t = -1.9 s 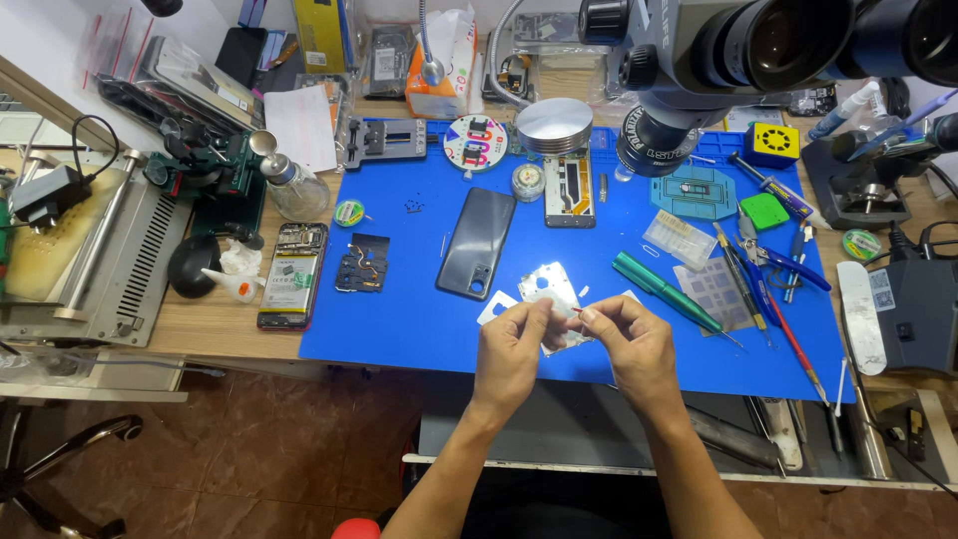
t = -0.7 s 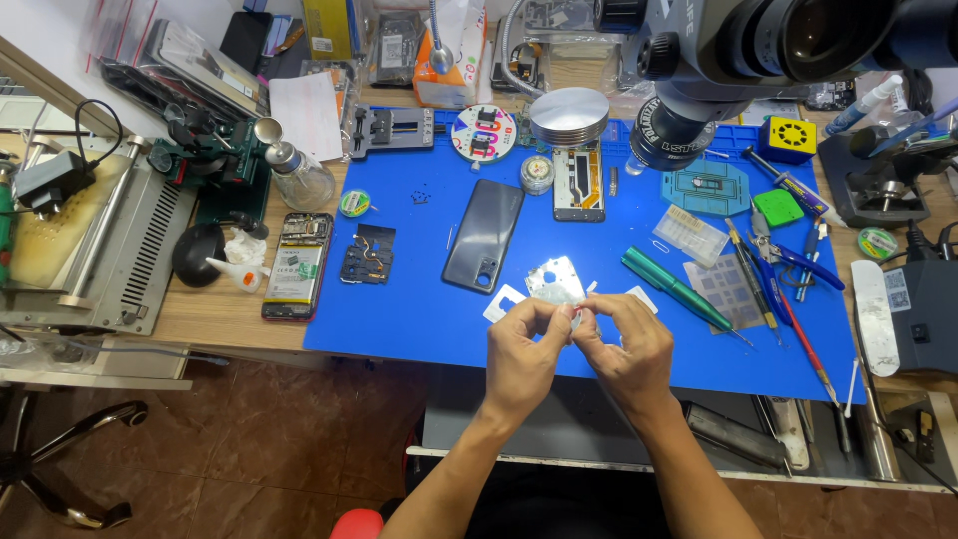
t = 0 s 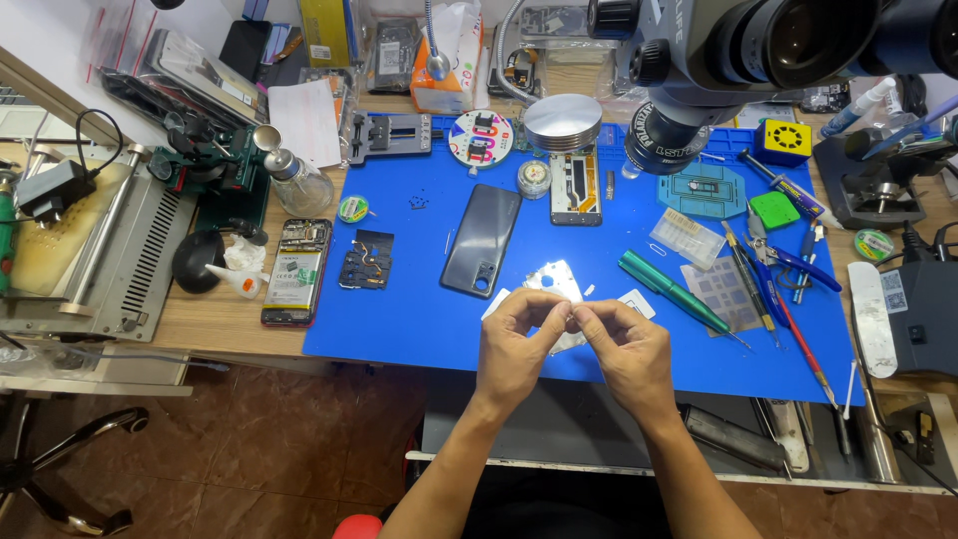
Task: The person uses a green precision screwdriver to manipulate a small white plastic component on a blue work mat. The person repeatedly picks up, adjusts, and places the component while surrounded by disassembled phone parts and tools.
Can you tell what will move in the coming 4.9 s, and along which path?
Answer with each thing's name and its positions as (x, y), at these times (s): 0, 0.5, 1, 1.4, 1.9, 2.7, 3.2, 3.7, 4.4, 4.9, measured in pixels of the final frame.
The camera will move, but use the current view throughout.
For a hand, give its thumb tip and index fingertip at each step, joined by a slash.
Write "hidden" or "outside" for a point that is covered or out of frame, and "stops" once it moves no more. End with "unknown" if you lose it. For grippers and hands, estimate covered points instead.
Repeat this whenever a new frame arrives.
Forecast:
green pen-shaped precision tool: (677, 293) (677, 293) (677, 293) (669, 287) (679, 289) (661, 332) (733, 292) (697, 309) (681, 322) (678, 329)
tiny white plastic component: (572, 308) (563, 316) (548, 297) (545, 297) (542, 293) (540, 296) (537, 296) (560, 297) (571, 293) (569, 294)
left hand: (572, 307)/(572, 301) (562, 305)/(566, 318) (551, 296)/(555, 298) (548, 297)/(547, 293) (542, 294)/(541, 288) (538, 297)/(539, 294) (536, 293)/(534, 294) (556, 293)/(551, 296) (574, 296)/(563, 293) (573, 297)/(563, 293)
right hand: (578, 311)/(568, 310) (569, 322)/(568, 314) (600, 307)/(614, 330) (659, 285)/(672, 274) (679, 293)/(670, 280) (663, 301)/(643, 294) (796, 284)/(748, 245) (772, 292)/(662, 286) (610, 294)/(614, 284) (607, 299)/(622, 301)

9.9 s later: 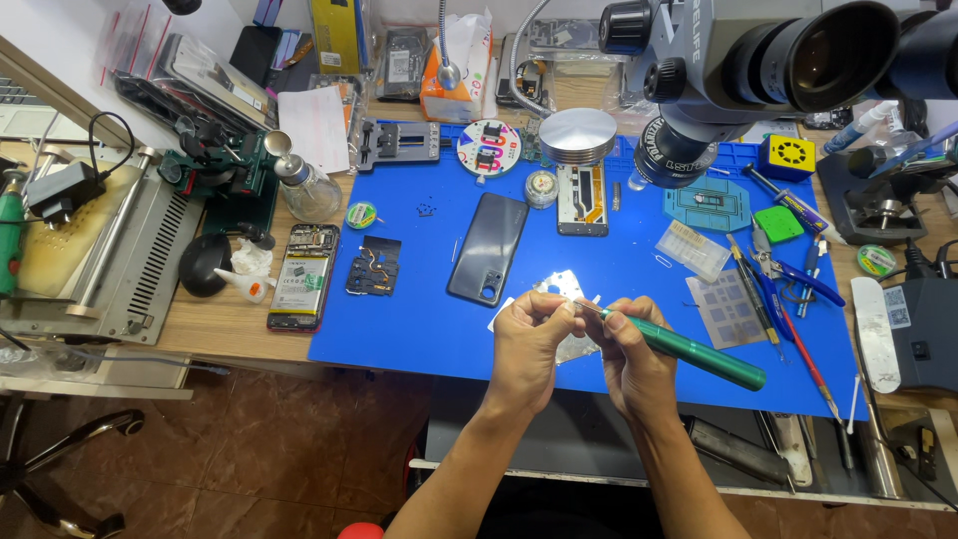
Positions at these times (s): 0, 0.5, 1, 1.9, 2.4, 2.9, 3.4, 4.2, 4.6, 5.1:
green pen-shaped precision tool: (684, 349) (684, 349) (684, 349) (681, 349) (678, 348) (681, 350) (681, 351) (737, 346) (713, 317) (704, 304)
left hand: (579, 312)/(571, 307) (578, 311)/(572, 305) (578, 311)/(571, 305) (578, 310)/(573, 305) (577, 310)/(571, 306) (574, 311)/(570, 306) (575, 311)/(568, 307) (571, 308)/(569, 305) (559, 307)/(561, 305) (560, 308)/(564, 308)
right hand: (611, 311)/(622, 316) (611, 311)/(620, 315) (610, 311)/(621, 313) (605, 310)/(617, 310) (604, 309)/(613, 310) (609, 314)/(620, 316) (608, 314)/(619, 316) (675, 308)/(653, 339) (719, 300)/(701, 290) (687, 297)/(697, 282)

